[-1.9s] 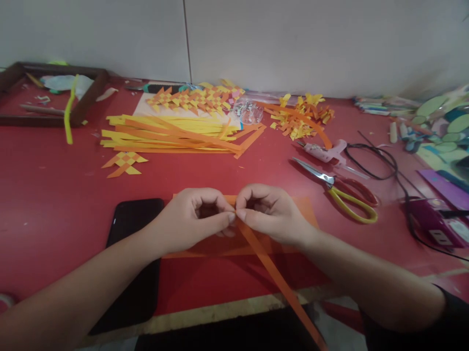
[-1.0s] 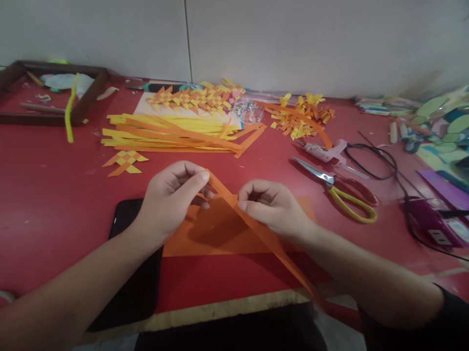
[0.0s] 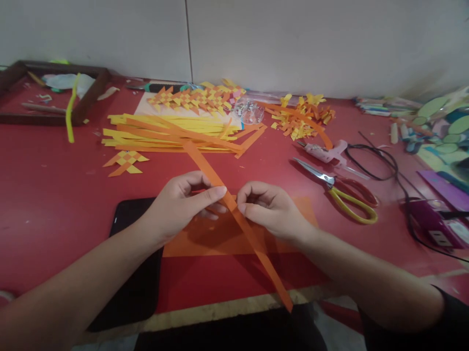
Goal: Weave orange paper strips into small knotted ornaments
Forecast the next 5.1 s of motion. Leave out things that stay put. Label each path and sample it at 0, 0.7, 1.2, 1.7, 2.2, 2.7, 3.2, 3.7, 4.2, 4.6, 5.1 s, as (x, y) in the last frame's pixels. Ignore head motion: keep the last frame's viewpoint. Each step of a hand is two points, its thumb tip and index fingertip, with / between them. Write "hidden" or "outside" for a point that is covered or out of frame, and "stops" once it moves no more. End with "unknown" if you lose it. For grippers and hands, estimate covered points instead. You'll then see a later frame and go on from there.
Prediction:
long orange paper strip: (236, 212) (215, 182) (199, 167) (176, 158) (248, 182) (272, 214) (287, 206) (287, 206) (287, 207) (281, 236) (261, 267)
left hand: (229, 189)/(219, 193) (210, 168)/(195, 177) (236, 202)/(227, 207) (169, 144)/(164, 157) (252, 238)/(237, 234) (216, 172)/(206, 151) (216, 172)/(205, 154) (213, 176)/(205, 157) (212, 176)/(205, 160) (222, 189)/(212, 184) (227, 198)/(227, 185)
right hand: (240, 210)/(243, 208) (241, 211)/(244, 210) (242, 210)/(244, 210) (248, 204)/(252, 204) (246, 184)/(243, 201) (254, 197)/(267, 216) (264, 191)/(280, 211) unknown

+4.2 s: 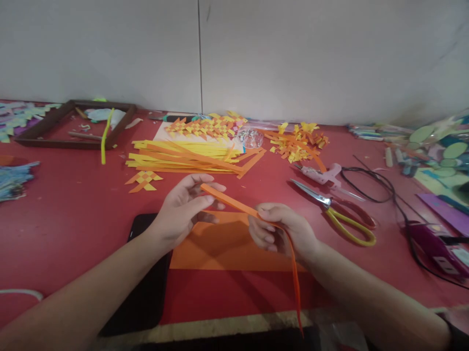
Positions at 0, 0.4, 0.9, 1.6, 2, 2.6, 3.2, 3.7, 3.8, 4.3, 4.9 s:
long orange paper strip: (278, 224) (274, 250) (257, 280) (250, 285) (247, 290) (247, 291) (250, 289) (250, 286) (251, 286) (243, 284) (252, 281)
left hand: (216, 196)/(210, 182) (224, 207)/(216, 202) (228, 215)/(228, 203) (243, 230)/(233, 233) (236, 229)/(230, 238) (236, 222)/(229, 233) (235, 219)/(229, 228) (236, 222)/(225, 235) (235, 219)/(225, 233) (239, 227)/(225, 240) (240, 224)/(230, 236)
right hand: (259, 213)/(274, 229) (247, 212)/(242, 245) (234, 225)/(242, 234) (235, 220)/(240, 225) (234, 226)/(241, 230) (237, 222)/(242, 229) (239, 227)/(245, 232) (241, 220)/(249, 229) (241, 220)/(249, 229) (240, 228)/(249, 231) (242, 222)/(251, 227)

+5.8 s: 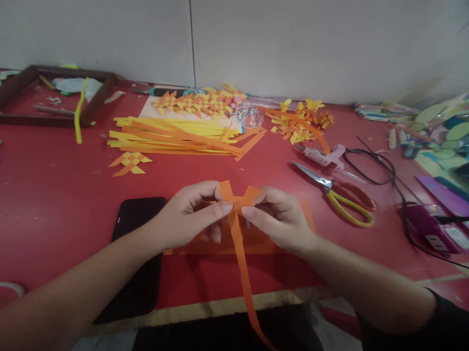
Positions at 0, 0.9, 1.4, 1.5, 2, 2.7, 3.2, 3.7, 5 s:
long orange paper strip: (243, 268) (241, 264) (236, 258) (237, 255) (241, 249) (238, 239) (238, 239) (243, 237) (241, 234)
left hand: (235, 203)/(227, 214) (239, 209)/(232, 222) (237, 209)/(229, 222) (236, 207)/(232, 218) (239, 213)/(231, 226) (237, 208)/(233, 220) (236, 208)/(232, 220) (240, 216)/(234, 228) (239, 216)/(237, 227)
right hand: (242, 210)/(252, 218) (242, 206)/(250, 214) (243, 210)/(252, 223) (242, 208)/(251, 220) (239, 217)/(251, 227) (242, 200)/(250, 213) (238, 211)/(248, 223) (242, 202)/(250, 221) (241, 216)/(243, 226)

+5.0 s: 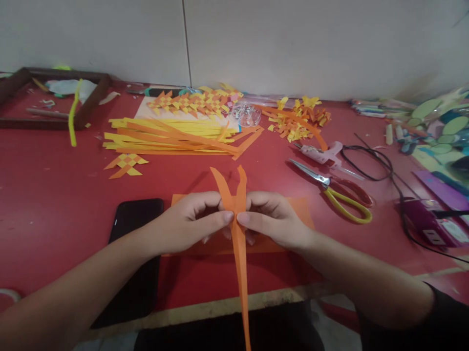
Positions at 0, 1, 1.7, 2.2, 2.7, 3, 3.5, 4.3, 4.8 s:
long orange paper strip: (239, 234) (237, 233) (239, 234) (236, 219) (234, 210) (233, 206) stops
left hand: (236, 216)/(234, 227) (236, 214)/(236, 223) (237, 220)/(240, 230) (239, 222)/(237, 235) (233, 210)/(241, 218) (235, 217)/(241, 222) (239, 219)/(236, 235) (237, 220)/(237, 241) (236, 213)/(234, 235)
right hand: (238, 216)/(240, 226) (236, 209)/(246, 220) (238, 219)/(246, 228) (238, 210)/(241, 219) (237, 208)/(242, 218) (235, 212)/(244, 223) (237, 207)/(247, 218) (239, 221)/(237, 229) (237, 213)/(243, 226)

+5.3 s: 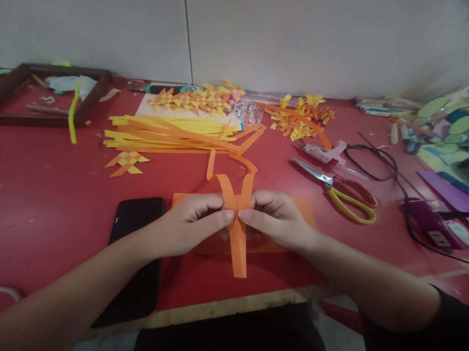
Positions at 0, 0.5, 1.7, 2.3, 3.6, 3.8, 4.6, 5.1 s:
long orange paper strip: (236, 201) (232, 203) (229, 200) (226, 196) (206, 197) (196, 174) (171, 123) hidden
left hand: (236, 212)/(237, 228) (240, 222)/(238, 235) (240, 222)/(238, 234) (237, 219)/(230, 231) (241, 249)/(231, 208) (224, 223)/(220, 203) (133, 106)/(117, 100) (160, 231)/(139, 192)
right hand: (239, 212)/(246, 223) (241, 210)/(250, 227) (235, 213)/(248, 226) (238, 215)/(252, 228) (225, 228)/(236, 221) (224, 239)/(233, 226) (231, 139)/(229, 141) (246, 192)/(241, 183)

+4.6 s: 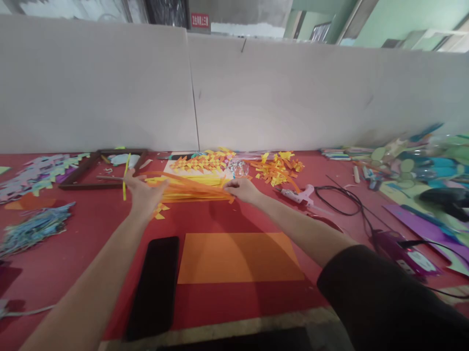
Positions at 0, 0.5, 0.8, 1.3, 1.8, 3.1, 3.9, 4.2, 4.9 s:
orange paper sheet: (238, 256) (238, 256) (228, 237) (235, 251) (235, 250) (250, 222) (231, 224) (229, 226) (257, 211)
left hand: (167, 178)/(157, 174) (176, 263)/(164, 233) (176, 254)/(166, 229) (183, 236)/(182, 223) (199, 242)/(195, 239) (207, 241)/(215, 245) (209, 250)/(205, 227) (179, 256)/(175, 226) (185, 253)/(185, 227)
right hand: (227, 189)/(225, 191) (237, 230)/(234, 223) (244, 254)/(241, 239) (241, 270)/(238, 243) (241, 270)/(235, 233) (265, 241)/(257, 245) (246, 242)/(238, 244) (246, 240)/(240, 244) (268, 245)/(261, 248)

